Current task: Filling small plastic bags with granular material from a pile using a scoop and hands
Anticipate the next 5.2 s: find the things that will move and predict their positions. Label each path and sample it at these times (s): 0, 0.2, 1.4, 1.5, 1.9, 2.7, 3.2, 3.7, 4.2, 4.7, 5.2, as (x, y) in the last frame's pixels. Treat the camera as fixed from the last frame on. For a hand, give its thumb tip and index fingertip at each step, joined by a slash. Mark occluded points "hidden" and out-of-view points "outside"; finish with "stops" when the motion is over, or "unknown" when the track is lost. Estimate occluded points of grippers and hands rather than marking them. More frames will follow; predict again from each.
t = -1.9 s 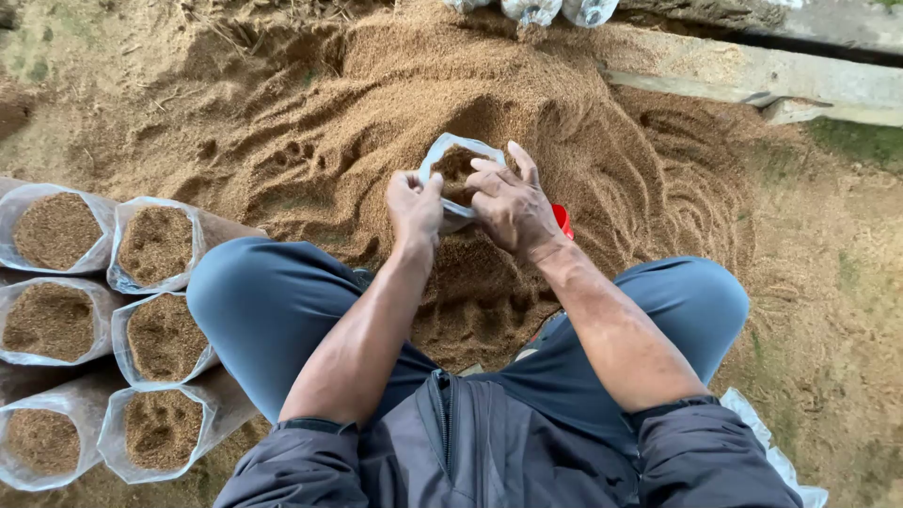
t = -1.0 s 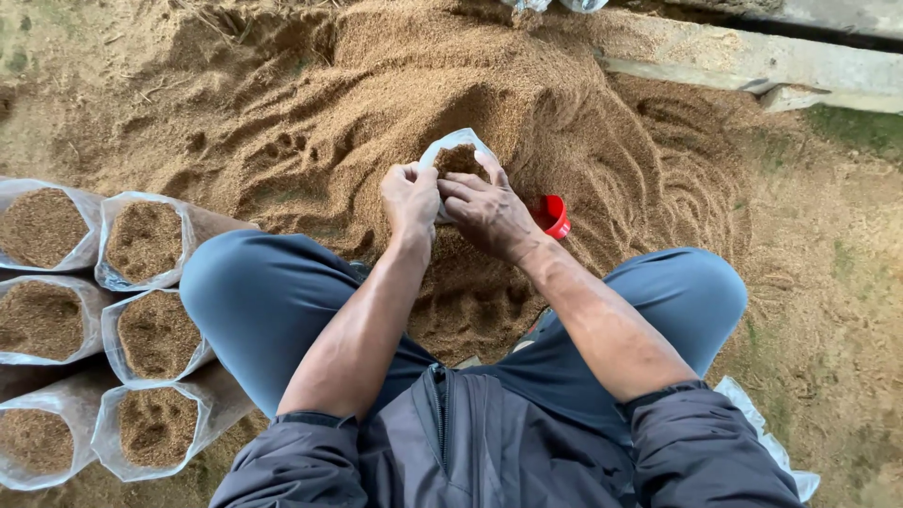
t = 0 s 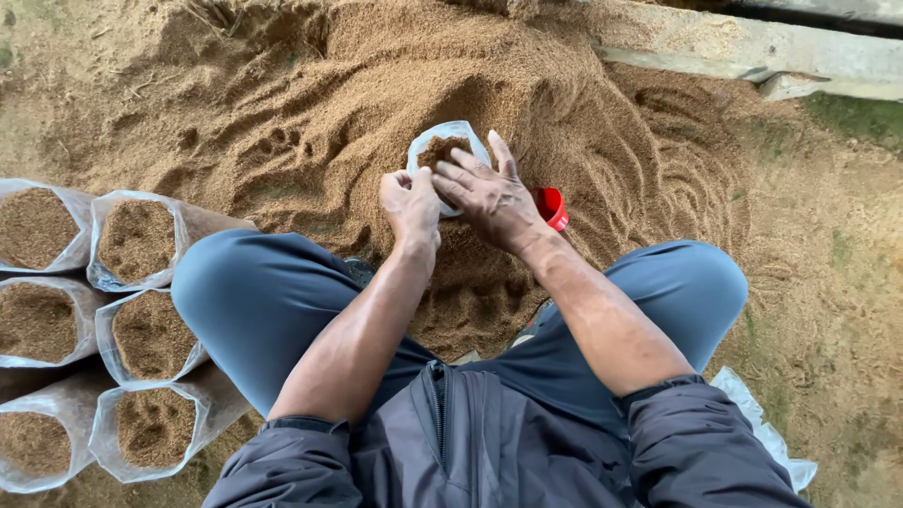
clear plastic bag of brown granules: (447, 164) (445, 167) (451, 169) (450, 160) (454, 173) (458, 173) (454, 163) (450, 174) stops
left hand: (428, 175)/(417, 173) (425, 173)/(407, 175) (441, 186)/(424, 185) (433, 174)/(423, 172) (430, 168)/(407, 164) (438, 170)/(410, 172) (436, 162)/(423, 155) (434, 179)/(412, 169) (437, 193)/(410, 179) (404, 166)/(405, 157) (414, 176)/(412, 165)
right hand: (453, 222)/(437, 177) (479, 191)/(465, 174) (462, 193)/(467, 194) (454, 191)/(459, 197) (452, 214)/(453, 194) (479, 191)/(478, 190) (439, 197)/(452, 190) (465, 206)/(468, 202) (459, 206)/(467, 201) (459, 223)/(459, 196) (439, 228)/(440, 207)

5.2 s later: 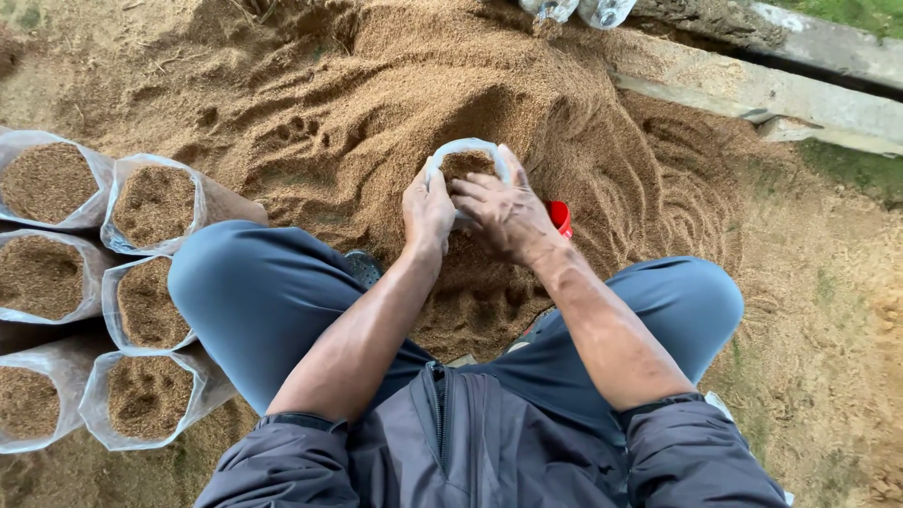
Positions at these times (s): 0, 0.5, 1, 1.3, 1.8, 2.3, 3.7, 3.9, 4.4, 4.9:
left hand: (437, 170)/(434, 160) (449, 171)/(452, 165) (431, 155)/(433, 149) (449, 189)/(426, 174) (429, 161)/(428, 151) (433, 164)/(433, 157) (444, 166)/(446, 153) (444, 166)/(445, 148) (437, 159)/(443, 148) (428, 153)/(424, 139)
right hand: (456, 223)/(458, 203) (462, 218)/(461, 172) (467, 201)/(467, 192) (469, 198)/(478, 198) (457, 217)/(463, 198) (453, 211)/(459, 188) (468, 217)/(473, 173) (472, 219)/(467, 174) (476, 197)/(482, 187) (556, 152)/(565, 145)

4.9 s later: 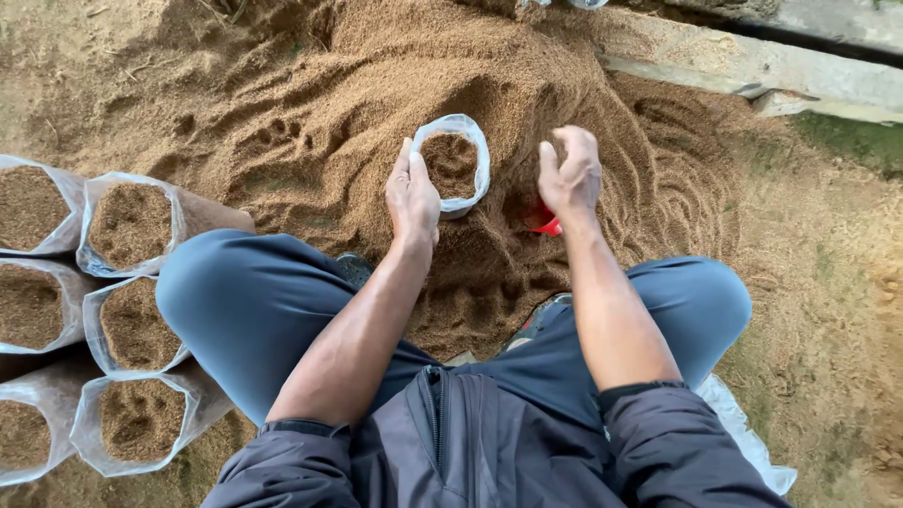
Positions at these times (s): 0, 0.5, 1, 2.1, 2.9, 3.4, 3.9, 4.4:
clear plastic bag of brown granules: (451, 164) (458, 159) (457, 152) (479, 151) (468, 153) stops
red plastic scoop: (547, 220) (546, 204) (583, 166) (565, 112) (581, 159) (551, 185) stops
left hand: (411, 156)/(406, 141) (418, 154)/(411, 137) (425, 155)/(413, 142) (448, 151)/(438, 124) (438, 155)/(425, 132) (435, 156)/(428, 134) (438, 155)/(434, 133) (441, 161)/(433, 137)
right hand: (544, 145)/(554, 137) (550, 208)/(564, 210) (569, 175)/(592, 174) (551, 137)/(566, 119) (573, 167)/(605, 165) (558, 165)/(563, 159) (475, 134)/(479, 141) (561, 175)/(564, 177)

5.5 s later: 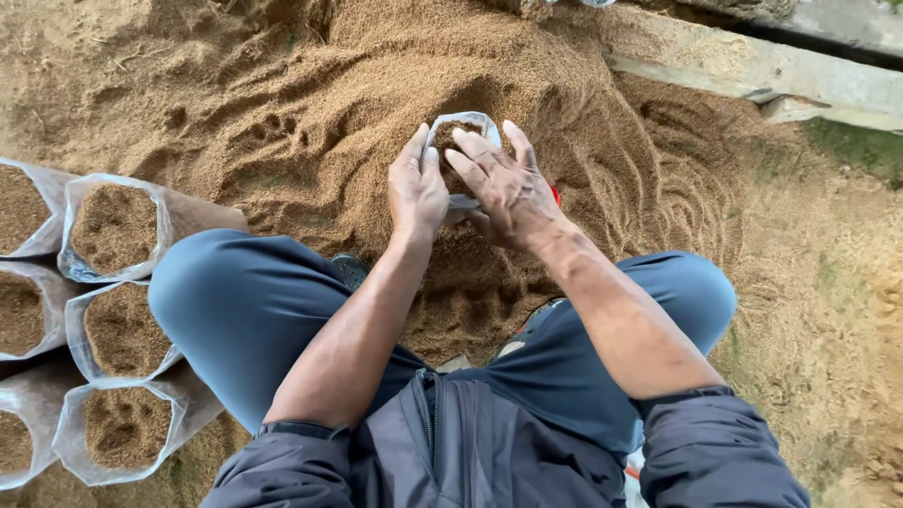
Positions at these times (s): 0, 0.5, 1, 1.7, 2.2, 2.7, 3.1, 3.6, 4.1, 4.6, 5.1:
left hand: (429, 150)/(425, 125) (426, 138)/(430, 117) (421, 148)/(432, 142) (432, 152)/(427, 127) (425, 159)/(404, 141) (425, 152)/(425, 134) (421, 156)/(414, 145) (431, 151)/(411, 137) (439, 169)/(413, 150) (418, 158)/(411, 139) (429, 157)/(422, 139)
right hand: (461, 210)/(447, 156) (451, 201)/(452, 197) (447, 197)/(458, 195) (457, 200)/(466, 196) (467, 189)/(474, 184) (445, 198)/(458, 182) (450, 199)/(455, 194) (450, 207)/(464, 198) (476, 192)/(478, 192) (459, 206)/(461, 194) (456, 220)/(444, 184)

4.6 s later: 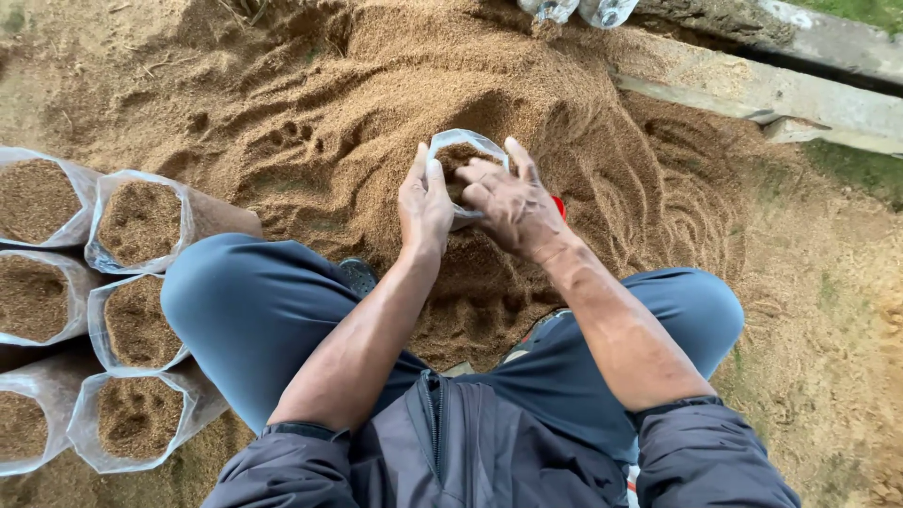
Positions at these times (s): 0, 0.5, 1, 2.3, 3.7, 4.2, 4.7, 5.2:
red plastic scoop: (559, 207) (559, 207) (559, 207) (559, 207) (534, 201) (525, 155) (417, 198) (559, 193)
left hand: (428, 164)/(421, 147) (438, 163)/(431, 146) (426, 161)/(412, 143) (442, 199)/(418, 157) (432, 169)/(419, 147) stops
right hand: (466, 211)/(468, 199) (462, 225)/(452, 190) (466, 218)/(465, 195) (466, 219)/(457, 173) (550, 193)/(550, 189) (570, 157)/(570, 144) (472, 199)/(514, 163) (568, 185)/(601, 197)

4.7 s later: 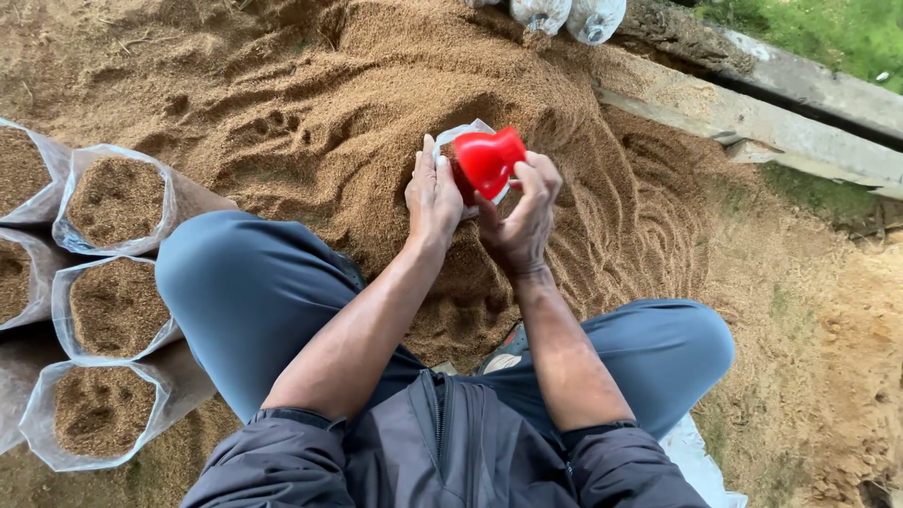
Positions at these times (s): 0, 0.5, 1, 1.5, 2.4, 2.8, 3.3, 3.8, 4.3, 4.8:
clear plastic bag of brown granules: (463, 169) (470, 169) (474, 170) (480, 173) (474, 175) (468, 175) (472, 185) (476, 184) stops
red plastic scoop: (490, 159) (565, 190) (574, 224) (574, 224) (574, 224) (574, 224) (574, 224) (574, 224) (574, 224) hidden
left hand: (439, 163)/(424, 137) (437, 163)/(427, 138) (444, 163)/(435, 139) (449, 162)/(440, 142) (449, 166)/(443, 171) (447, 172)/(439, 178) (453, 188)/(434, 190) (449, 173)/(446, 173) (442, 176)/(439, 173) (452, 185)/(445, 185)
right hand: (476, 195)/(518, 161) (558, 190)/(588, 203) (531, 163)/(509, 192) (518, 172)/(518, 164) (457, 214)/(465, 211) (474, 207)/(486, 211) (472, 211)/(482, 207) (459, 247)/(477, 211) (461, 232)/(476, 217) (480, 221)/(475, 183)

